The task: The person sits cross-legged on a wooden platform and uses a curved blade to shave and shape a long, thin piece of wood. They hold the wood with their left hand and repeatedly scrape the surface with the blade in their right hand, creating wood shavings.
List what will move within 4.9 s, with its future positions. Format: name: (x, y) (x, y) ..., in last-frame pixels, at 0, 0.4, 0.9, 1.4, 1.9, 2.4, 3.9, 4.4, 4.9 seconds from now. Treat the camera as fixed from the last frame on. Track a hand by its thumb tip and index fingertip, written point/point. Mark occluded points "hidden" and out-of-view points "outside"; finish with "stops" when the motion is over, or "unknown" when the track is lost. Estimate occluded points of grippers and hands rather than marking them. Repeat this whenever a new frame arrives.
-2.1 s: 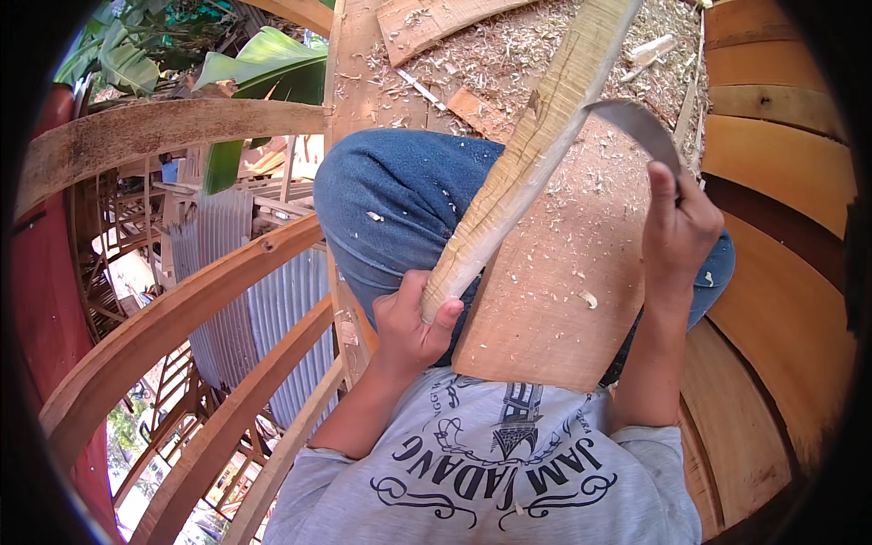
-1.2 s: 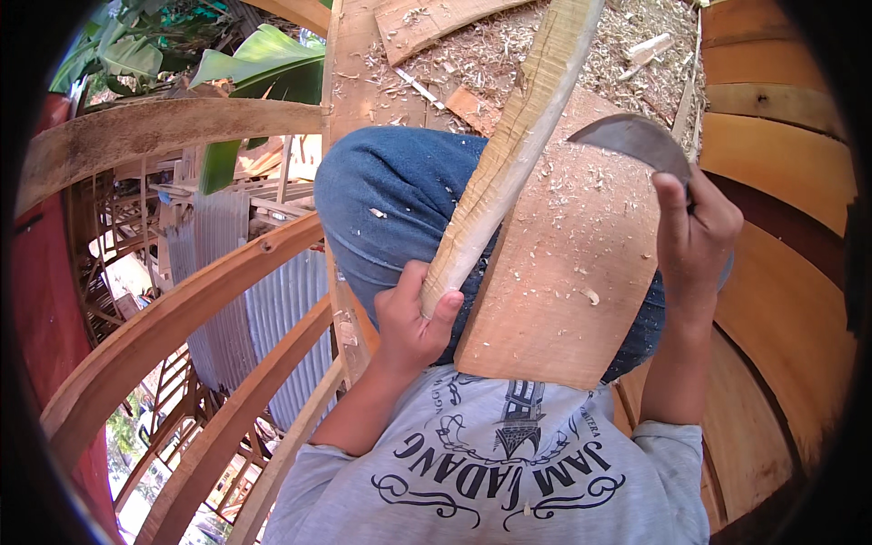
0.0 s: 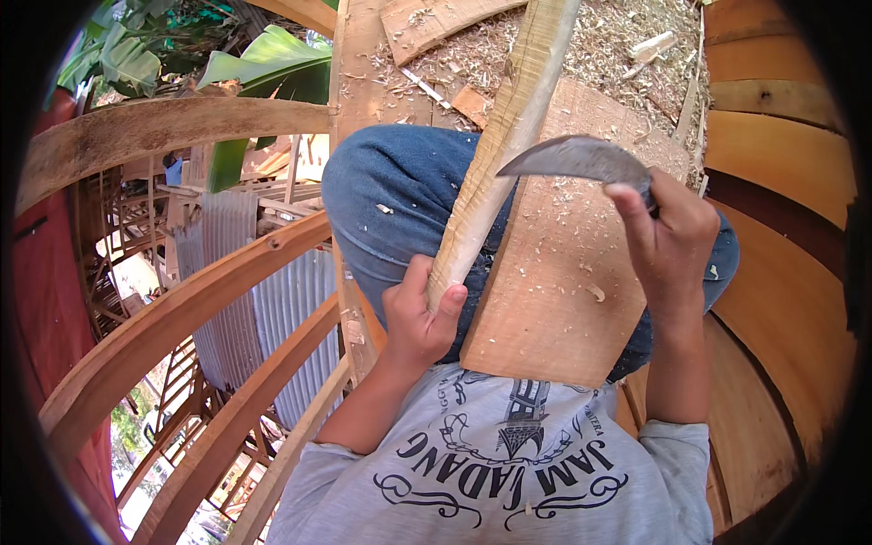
long thin wooden stick: (508, 138) (503, 141) (483, 123) (588, 141) (602, 163) (617, 162) (651, 172) (664, 176) (625, 167)
curved knife with wooden handle: (608, 163) (556, 193) (626, 195) (670, 184) (631, 224) (583, 279) (576, 329) (640, 276) (675, 196)
left hand: (463, 283)/(446, 277) (467, 284)/(445, 272) (441, 272)/(437, 284) (515, 341)/(493, 339) (539, 339)/(521, 329) (544, 336)/(537, 306) (554, 363)/(546, 329) (562, 365)/(553, 333) (555, 357)/(546, 323)
right hand: (596, 189)/(650, 213) (546, 202)/(613, 212) (612, 211)/(639, 235) (623, 228)/(651, 254) (600, 269)/(640, 275) (586, 293)/(628, 285) (596, 319)/(634, 306) (641, 293)/(651, 290) (641, 250)/(661, 261)

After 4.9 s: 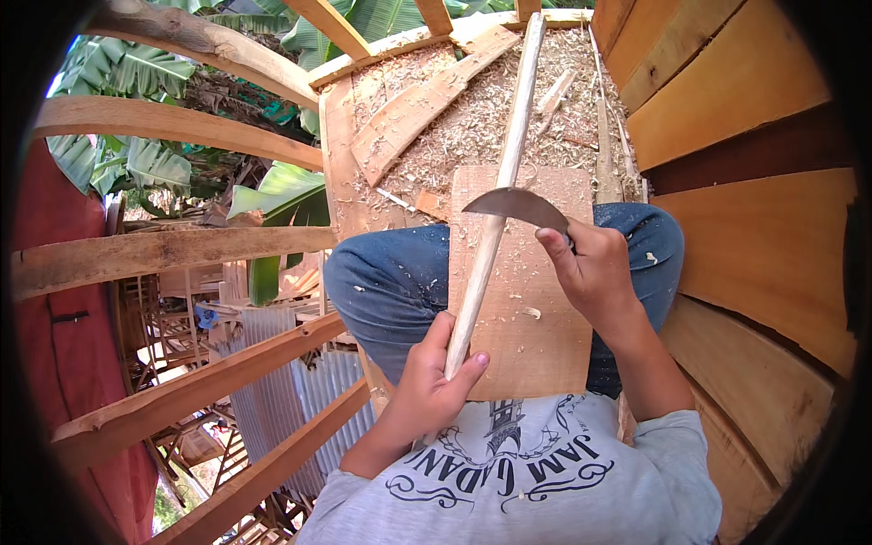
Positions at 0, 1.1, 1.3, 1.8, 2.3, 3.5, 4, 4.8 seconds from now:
long thin wooden stick: (497, 213) (486, 210) (493, 217) (494, 219) (520, 220) (530, 224) (514, 219) (501, 207)
curved knife with wooden handle: (544, 214) (521, 245) (529, 233) (520, 262) (507, 289) (557, 245) (551, 225) (625, 207)
left hand: (486, 361)/(477, 339) (481, 357)/(476, 328) (482, 366)/(478, 331) (484, 364)/(478, 353) (496, 369)/(491, 342) (494, 377)/(493, 342) (488, 374)/(477, 357) (469, 353)/(474, 339)
right hand: (521, 263)/(562, 267) (512, 285)/(551, 281) (510, 276)/(548, 275) (513, 272)/(550, 270) (508, 293)/(548, 285) (528, 293)/(570, 289) (528, 274)/(574, 270) (607, 220)/(607, 260)

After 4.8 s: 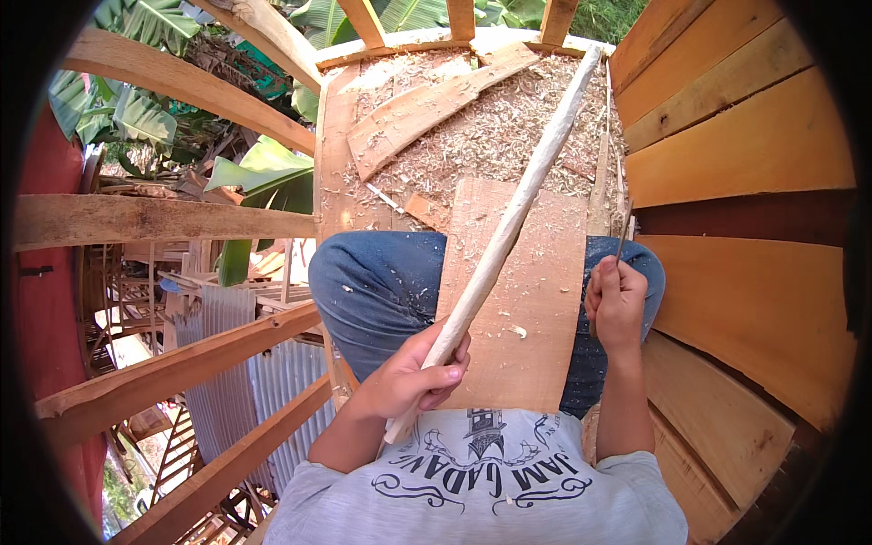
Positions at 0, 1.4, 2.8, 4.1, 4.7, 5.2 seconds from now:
long thin wooden stick: (510, 229) (458, 218) (406, 215) (528, 298) (530, 276) (520, 264)
curved knife with wooden handle: (621, 245) (562, 306) (564, 305) (651, 251) (624, 241) (546, 309)
left hand: (463, 370)/(464, 355) (523, 346)/(540, 312) (508, 313)/(519, 307) (465, 361)/(445, 351) (480, 372)/(452, 350) (485, 375)/(461, 351)
right hand: (603, 255)/(596, 292) (510, 358)/(543, 355) (546, 354)/(531, 344) (636, 262)/(610, 298) (608, 258)/(621, 278) (527, 332)/(581, 332)

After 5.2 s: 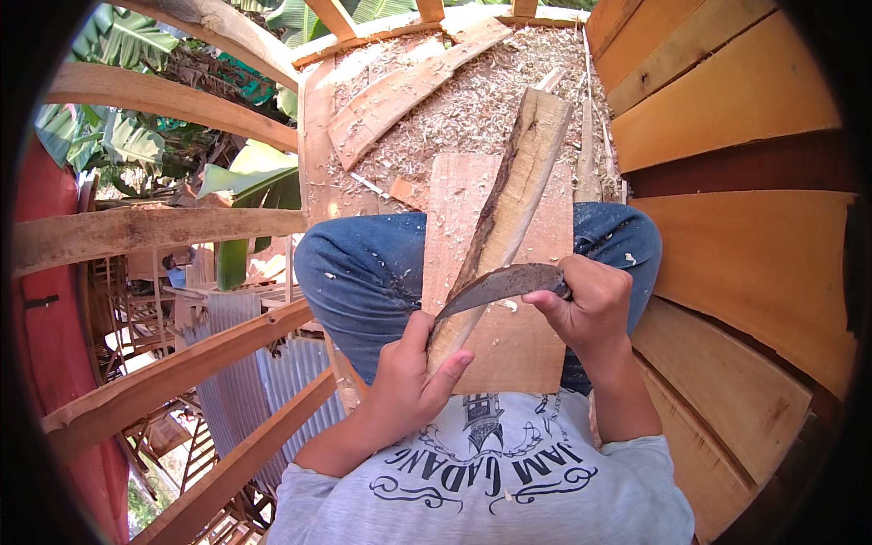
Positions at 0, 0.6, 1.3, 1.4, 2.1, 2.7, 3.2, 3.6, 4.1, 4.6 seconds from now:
long thin wooden stick: (500, 233) (493, 231) (521, 251) (514, 245) (485, 243) (462, 231) (465, 237) (463, 233) stops
curved knife with wooden handle: (533, 278) (545, 253) (602, 225) (565, 261) (519, 275) (486, 294) (486, 289) (472, 318) (475, 286) (484, 278)
left hand: (473, 352)/(446, 328) (466, 359)/(441, 337) (457, 371)/(467, 368) (454, 366)/(465, 365) (474, 375)/(458, 345) (464, 357)/(458, 319) (466, 354)/(458, 325) stops
right hand: (513, 303)/(573, 301) (553, 237)/(605, 253) (577, 252)/(614, 260) (541, 289)/(594, 285) (495, 306)/(554, 300) (469, 323)/(523, 314) (467, 323)/(516, 312) (462, 332)/(511, 322) (461, 317)/(512, 307) (469, 309)/(512, 299)

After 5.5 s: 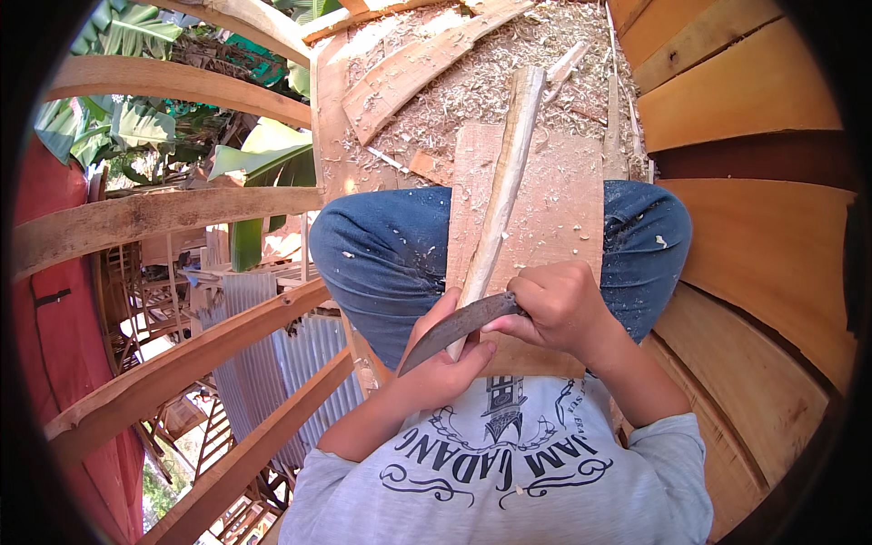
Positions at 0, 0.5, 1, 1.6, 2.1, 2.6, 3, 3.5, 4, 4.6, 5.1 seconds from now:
long thin wooden stick: (499, 215) (489, 209) (471, 223) (483, 223) (491, 221) (496, 220) (492, 220) (484, 221) (503, 223) (527, 234) (479, 214)
curved knife with wooden handle: (486, 309) (516, 234) (502, 268) (543, 236) (521, 286) (549, 215) (513, 270) (502, 279) (582, 155) (601, 150) (520, 263)
left hand: (494, 340)/(479, 316) (486, 352)/(461, 329) (476, 364)/(451, 339) (480, 378)/(459, 351) (485, 366)/(465, 341) (491, 377)/(469, 348) (487, 366)/(468, 338) (487, 367)/(467, 339) (491, 365)/(479, 339) (500, 374)/(488, 347) (489, 330)/(472, 301)
right hand: (495, 298)/(544, 285) (513, 260)/(536, 249) (554, 321)/(537, 283) (575, 327)/(561, 292) (548, 305)/(559, 291) (561, 221)/(606, 237) (512, 283)/(570, 275) (511, 269)/(566, 262) (570, 202)/(608, 225) (595, 174)/(622, 207) (520, 268)/(583, 262)

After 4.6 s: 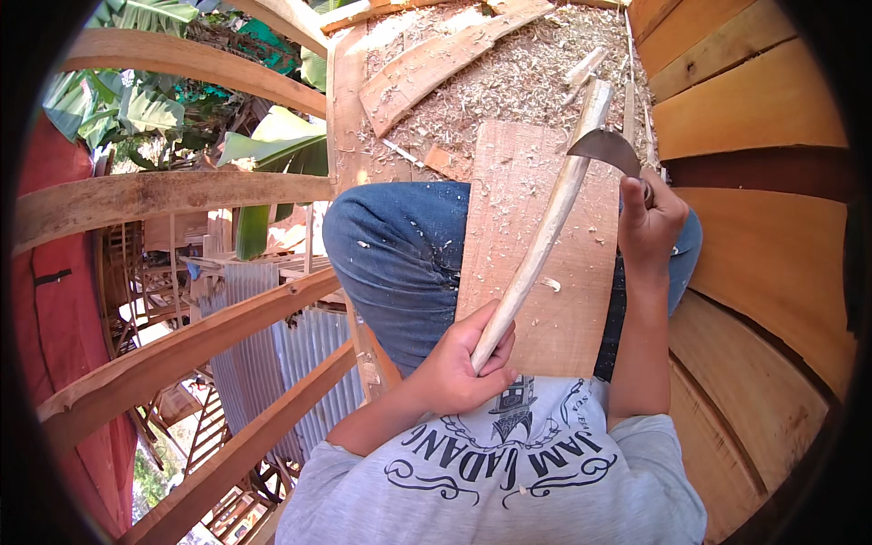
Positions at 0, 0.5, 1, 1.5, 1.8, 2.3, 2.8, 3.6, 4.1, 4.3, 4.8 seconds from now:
long thin wooden stick: (548, 232) (502, 209) (495, 205) (501, 198) (495, 202) (516, 214) (523, 216) (537, 219) (545, 221) stops
curved knife with wooden handle: (623, 155) (539, 260) (553, 213) (538, 230) (540, 223) (525, 304) (561, 262) (576, 262) (572, 263) (573, 267) (571, 283)
left hand: (514, 370)/(504, 342) (506, 326)/(490, 296) (501, 325)/(479, 309) (509, 328)/(485, 304) (505, 329)/(482, 302) (504, 344)/(489, 309) (510, 354)/(502, 302) unknown
right hand: (617, 178)/(639, 213) (540, 265)/(600, 264) (545, 228)/(603, 235) (534, 255)/(584, 260) (542, 245)/(586, 251) (571, 334)/(560, 303) (582, 314)/(584, 283) (593, 321)/(591, 289) (592, 325)/(585, 304) (595, 328)/(587, 311) (581, 334)/(586, 304)

